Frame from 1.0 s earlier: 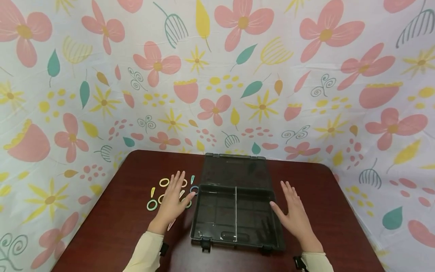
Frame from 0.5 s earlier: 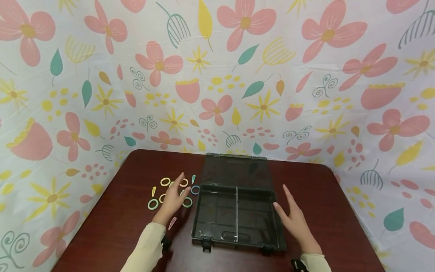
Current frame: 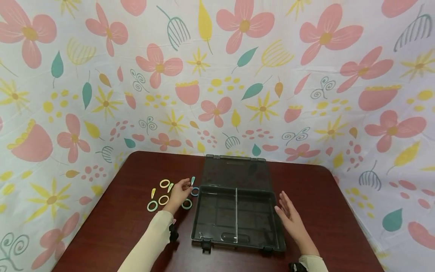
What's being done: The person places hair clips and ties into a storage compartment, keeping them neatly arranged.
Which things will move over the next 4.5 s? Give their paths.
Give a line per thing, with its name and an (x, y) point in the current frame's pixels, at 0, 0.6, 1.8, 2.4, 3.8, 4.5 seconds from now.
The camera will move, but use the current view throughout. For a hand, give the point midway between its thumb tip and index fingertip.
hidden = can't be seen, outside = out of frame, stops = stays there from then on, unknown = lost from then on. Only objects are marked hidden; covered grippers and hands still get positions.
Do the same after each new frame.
blue hair tie: (195, 192) (195, 192) (195, 191) (195, 180) (230, 194) (230, 198)
left hand: (198, 184) (201, 188) (199, 188) (199, 178) (233, 193) (234, 197)
right hand: (287, 199) (285, 206) (284, 209) stops

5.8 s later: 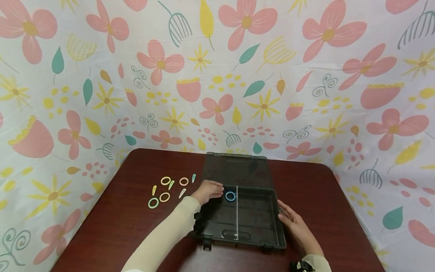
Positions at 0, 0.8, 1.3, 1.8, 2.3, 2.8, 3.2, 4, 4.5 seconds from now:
green hair tie: (187, 201) (187, 201) (187, 201) (187, 201) (189, 202) (190, 202) (194, 189) (219, 185) (222, 191)
left hand: (230, 188) (203, 175) (192, 187) (193, 195) (194, 200) (194, 198) (198, 187) (222, 183) (225, 189)

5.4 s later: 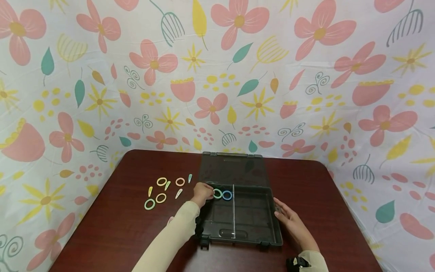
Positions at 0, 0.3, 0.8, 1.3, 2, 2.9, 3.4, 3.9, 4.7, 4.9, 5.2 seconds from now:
green hair tie: (150, 204) (150, 204) (150, 204) (150, 204) (150, 204) (154, 205) (154, 206) (154, 204) (179, 187) (186, 186) (196, 187)
left hand: (221, 192) (220, 191) (217, 187) (199, 182) (160, 188) (156, 200) (158, 205) (158, 203) (184, 185) (191, 183) (201, 184)

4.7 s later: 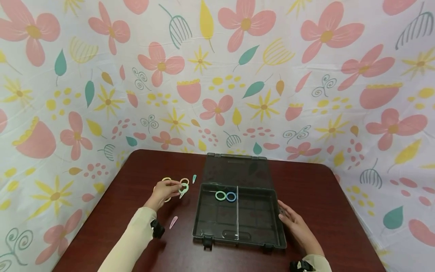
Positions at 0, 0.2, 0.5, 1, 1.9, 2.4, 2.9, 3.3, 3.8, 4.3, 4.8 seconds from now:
green hair tie: (184, 187) (191, 186) (201, 188) (207, 188) (210, 190) (211, 191) (211, 191) (211, 192) stops
left hand: (188, 185) (195, 184) (205, 185) (212, 185) (216, 186) (217, 187) (218, 187) (218, 188) (219, 189) (217, 185) (201, 177)

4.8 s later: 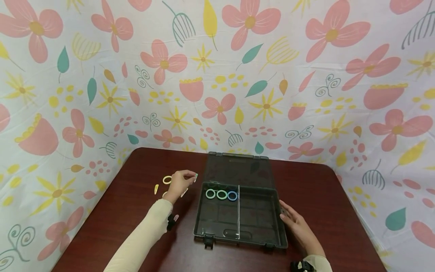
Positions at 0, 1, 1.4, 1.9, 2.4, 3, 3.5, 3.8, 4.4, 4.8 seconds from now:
yellow hair tie: (166, 195) (166, 195) (169, 196) (170, 197) (178, 188) (202, 181) (220, 186) (226, 193) (231, 202) (233, 206)
left hand: (203, 176) (172, 188) (175, 194) (175, 195) (185, 185) (207, 178) (225, 183) (232, 190) (237, 199) (239, 202)

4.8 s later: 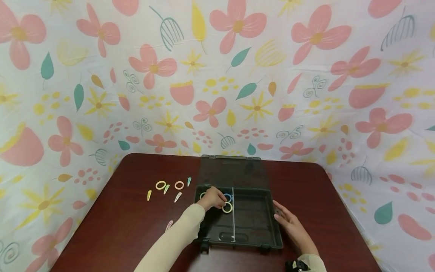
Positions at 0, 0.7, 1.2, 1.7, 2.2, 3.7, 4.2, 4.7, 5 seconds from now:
peach hair tie: (179, 185) (179, 185) (179, 185) (179, 185) (180, 185) (183, 185) (192, 178) (209, 178) (216, 184)
left hand: (233, 204) (227, 194) (210, 183) (186, 178) (183, 182) (188, 184) (196, 176) (213, 175) (220, 180)

